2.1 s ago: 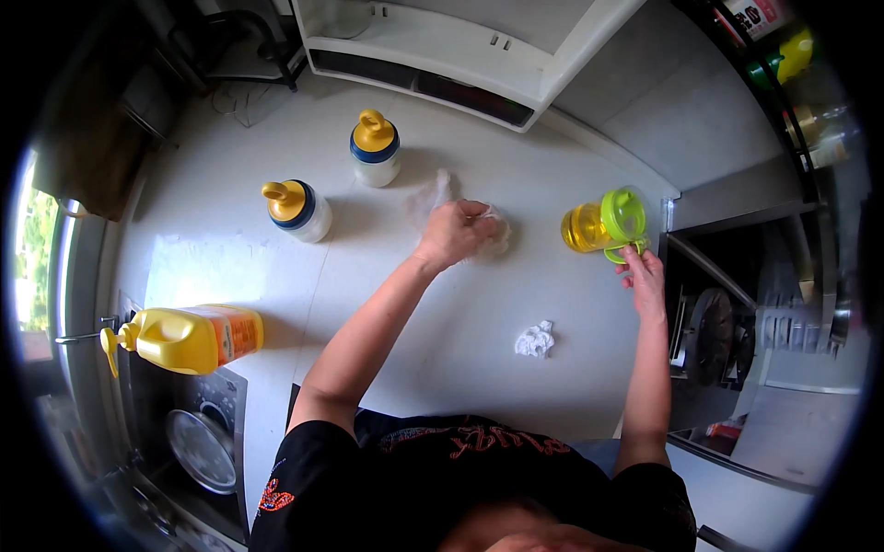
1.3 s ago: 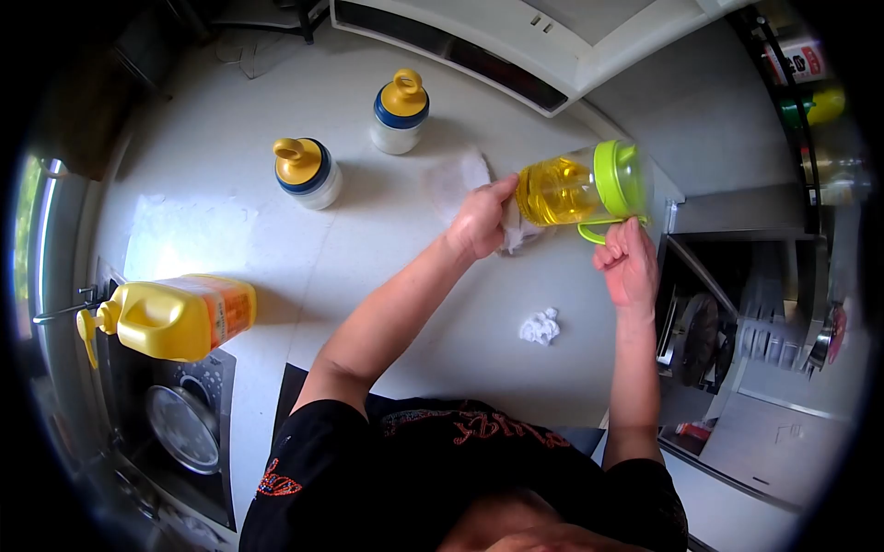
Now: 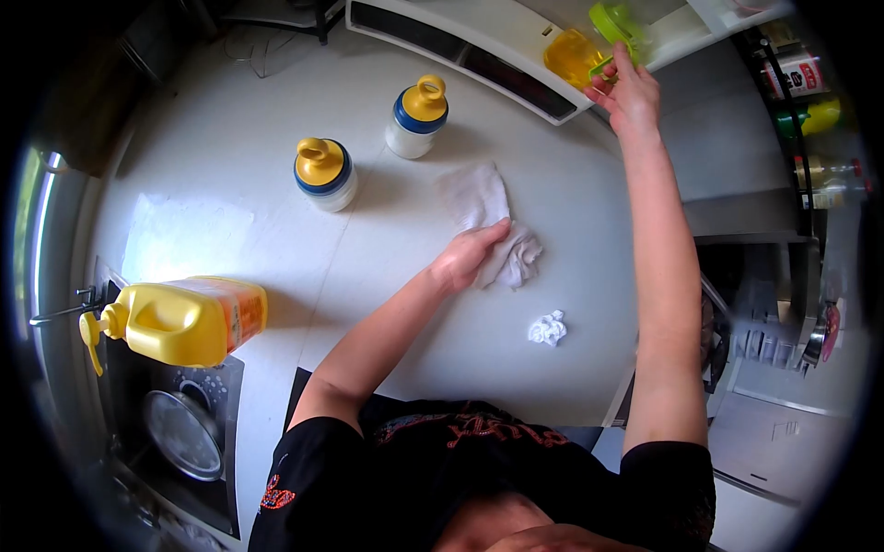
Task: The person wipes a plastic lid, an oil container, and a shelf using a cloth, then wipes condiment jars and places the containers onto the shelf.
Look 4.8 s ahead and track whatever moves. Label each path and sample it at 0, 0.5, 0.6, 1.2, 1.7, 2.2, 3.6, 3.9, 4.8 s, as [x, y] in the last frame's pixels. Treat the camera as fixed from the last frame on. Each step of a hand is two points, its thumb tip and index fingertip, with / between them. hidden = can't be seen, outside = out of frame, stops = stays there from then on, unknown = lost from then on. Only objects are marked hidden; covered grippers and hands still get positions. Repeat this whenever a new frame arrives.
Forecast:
oil container with green lid: [591, 48] [587, 68] stops
white cloth: [493, 225] [485, 220] [484, 224] [477, 167] [459, 168] [470, 167] [622, 220] [588, 219] [600, 229]
condiment jar with blue and yellow lid: [417, 120] [417, 120] [417, 120] [421, 112] [429, 118] [444, 124] [599, 212] [572, 168] [572, 168]
left hand: [509, 221]/[524, 238] [481, 228]/[489, 224] [471, 219]/[477, 214] [447, 137]/[403, 100] [450, 125]/[418, 112] [467, 143]/[429, 113] [613, 261]/[609, 191] [597, 209]/[568, 154] [608, 213]/[571, 148]
right hand: [616, 45]/[610, 61] [510, 233]/[505, 220] [505, 248]/[498, 241] [492, 151]/[482, 147] [449, 114]/[462, 108] [473, 119]/[473, 116] [619, 183]/[585, 153] [609, 207]/[580, 178] [612, 202]/[603, 168]

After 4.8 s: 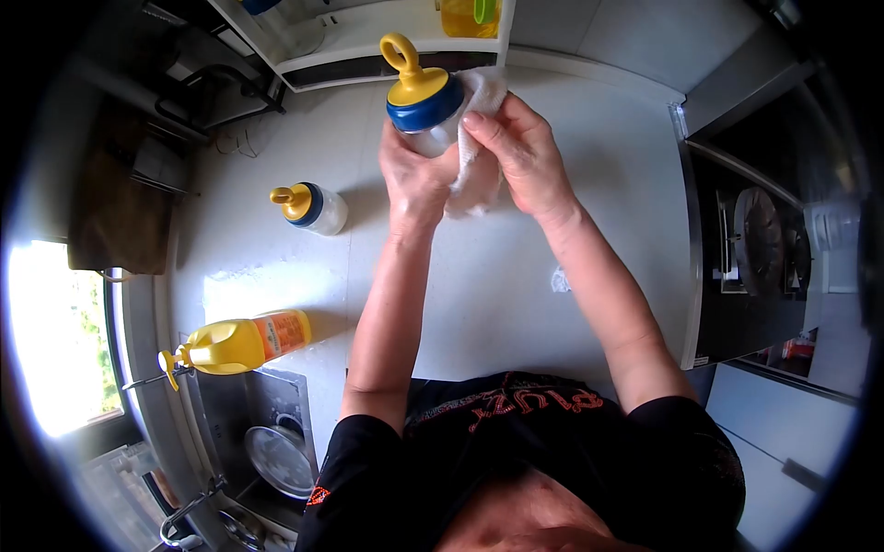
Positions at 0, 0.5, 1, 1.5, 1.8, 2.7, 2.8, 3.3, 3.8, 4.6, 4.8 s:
white cloth: [477, 149] [479, 132] [504, 149] [513, 146] [513, 147] [479, 225] [479, 225] [477, 197] [475, 198] [485, 187] [488, 184]
condiment jar with blue and yellow lid: [427, 113] [416, 119] [439, 122] [447, 127] [450, 129] [484, 131] [492, 126] [540, 118] [540, 130] [514, 144] [515, 144]
left hand: [480, 130]/[431, 97] [467, 137]/[423, 108] [490, 146]/[434, 112] [491, 162]/[446, 113] [491, 171]/[456, 116] [507, 174]/[463, 110] [514, 178]/[471, 102] [459, 211]/[450, 199] [437, 198]/[427, 192] [481, 146]/[470, 136] [480, 153]/[458, 134]
right hand: [473, 119]/[462, 95] [505, 141]/[487, 88] [511, 121]/[484, 124] [491, 150]/[495, 140] [484, 158]/[492, 149] [475, 159]/[482, 95] [483, 150]/[488, 98] [540, 111]/[546, 89] [537, 123]/[543, 100] [511, 140]/[510, 126] [512, 139]/[508, 130]

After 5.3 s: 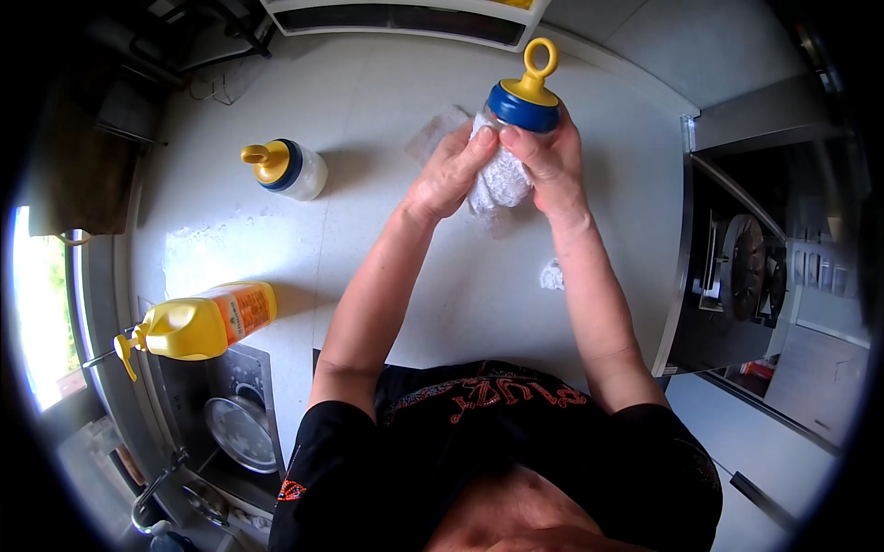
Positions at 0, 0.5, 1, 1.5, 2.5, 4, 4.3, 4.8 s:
white cloth: [493, 174] [471, 166] [495, 170] [447, 195] [490, 220] [485, 207] [474, 172] [460, 183]
condiment jar with blue and yellow lid: [518, 121] [506, 122] [517, 115] [488, 149] [435, 118] [503, 134] [438, 59] outside
left hand: [491, 127]/[510, 130] [456, 108]/[483, 120] [467, 105]/[483, 119] [480, 125]/[495, 128] [471, 156]/[439, 102] [503, 157]/[486, 85] [481, 76]/[431, 30] outside
right hand: [507, 135]/[522, 93] [492, 132]/[507, 85] [495, 122]/[518, 87] [460, 168]/[499, 95] [458, 109]/[456, 75] [505, 113]/[476, 110] [492, 128]/[469, 135] [469, 164]/[477, 170]

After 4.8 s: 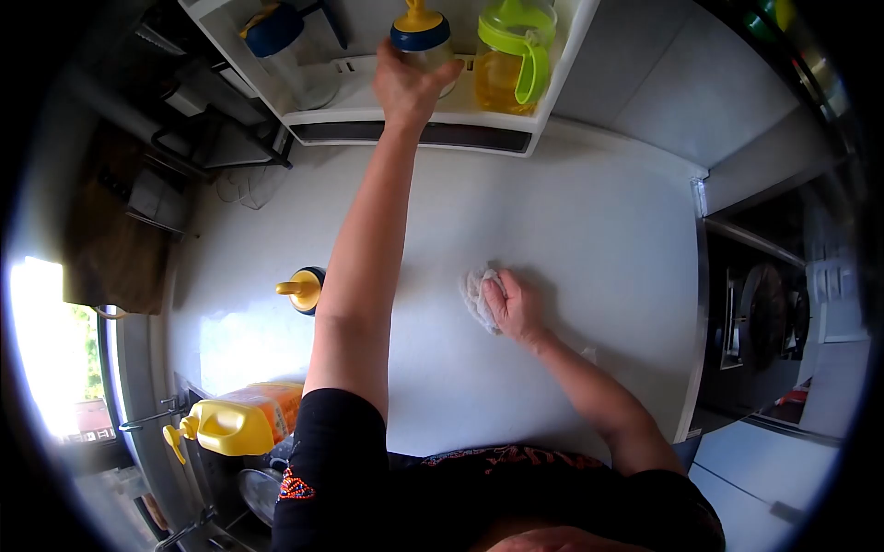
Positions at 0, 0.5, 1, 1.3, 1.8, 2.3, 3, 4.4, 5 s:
white cloth: [481, 297] [480, 298] [518, 275] [505, 289] [486, 325] [457, 341] [455, 383] [482, 360] [481, 319]
condiment jar with blue and yellow lid: [421, 44] [436, 51] [444, 68] stops
left hand: [458, 63]/[402, 35] [466, 78]/[414, 44] [505, 298]/[501, 267] [456, 292]/[464, 291] [408, 324]/[416, 322] [403, 314]/[414, 305] [435, 399]/[438, 370] [483, 327]/[481, 325] [346, 290]/[285, 284]
right hand: [488, 282]/[496, 285] [487, 283]/[492, 284] [546, 239]/[520, 233] [583, 230]/[556, 221] [571, 291]/[562, 286] [498, 350]/[474, 329] [463, 352]/[435, 368] [505, 334]/[499, 330] [453, 325]/[445, 298]

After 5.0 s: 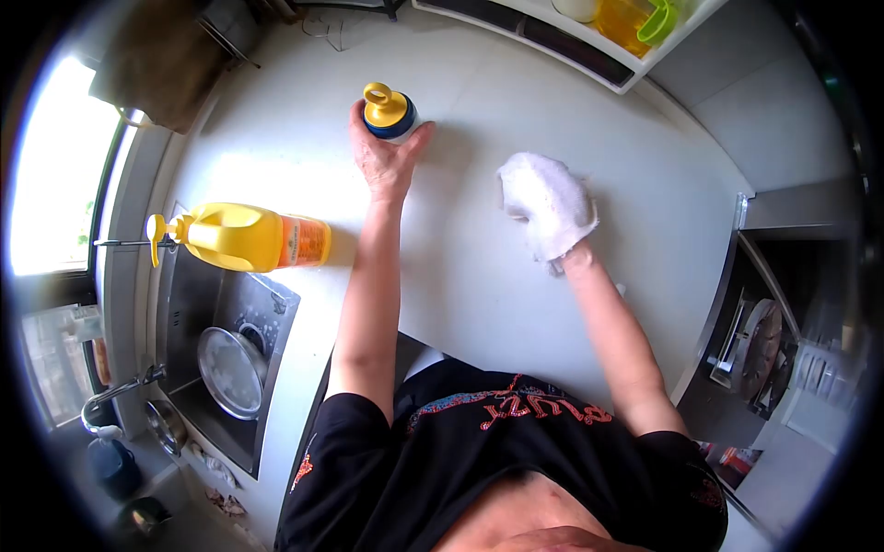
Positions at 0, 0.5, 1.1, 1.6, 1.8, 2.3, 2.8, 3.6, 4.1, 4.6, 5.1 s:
white cloth: [547, 204] [524, 172] [583, 202] [561, 139] [550, 161] [604, 185] [609, 199] [661, 161] [675, 172] [625, 138] [664, 176]
condiment jar with blue and yellow lid: [389, 116] [464, 117] [568, 141] [621, 188] [635, 203] [607, 99] [626, 107] [596, 108] [633, 173] [596, 103] [620, 154]
left hand: [427, 126]/[364, 101] [494, 122]/[455, 98] [598, 175]/[590, 101] [628, 222]/[630, 142] [636, 233]/[652, 155] [642, 138]/[598, 64] [642, 165]/[617, 81] [626, 165]/[581, 98] [643, 240]/[647, 164] [614, 148]/[568, 95] [632, 221]/[631, 160]
right hand: [519, 200]/[520, 171] [478, 139]/[492, 106] [536, 164]/[542, 130] [592, 168]/[574, 147] [592, 187]/[577, 162] [602, 121]/[595, 110] [626, 117]/[593, 103] [623, 164]/[635, 84] [616, 140]/[619, 96] [593, 114]/[608, 96] [612, 143]/[615, 119]

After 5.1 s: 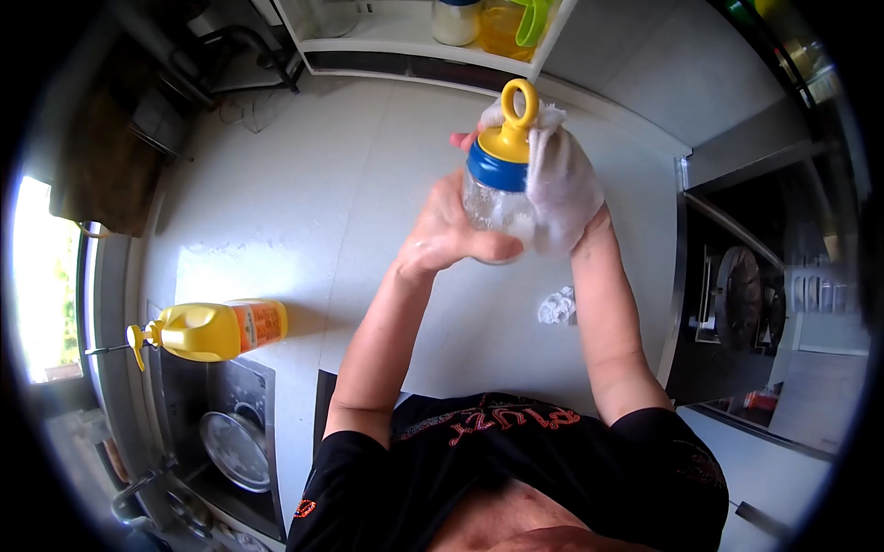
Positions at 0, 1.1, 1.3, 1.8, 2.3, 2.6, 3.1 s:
white cloth: [561, 179] [573, 183] [564, 156] [558, 165] [530, 171] [543, 167] [508, 202]
condiment jar with blue and yellow lid: [501, 177] [503, 186] [525, 221] [526, 237] [536, 257] [507, 231] [444, 118]
left hand: [520, 242]/[514, 179] [522, 249]/[507, 171] [523, 283]/[528, 201] [520, 286]/[527, 211] [521, 305]/[539, 230] [506, 278]/[506, 200] [477, 171]/[442, 108]
right hand: [498, 165]/[496, 140] [528, 149]/[508, 125] [529, 165]/[511, 171] [551, 168]/[526, 168] [483, 217]/[462, 180] [491, 188]/[482, 153] [476, 202]/[474, 182]

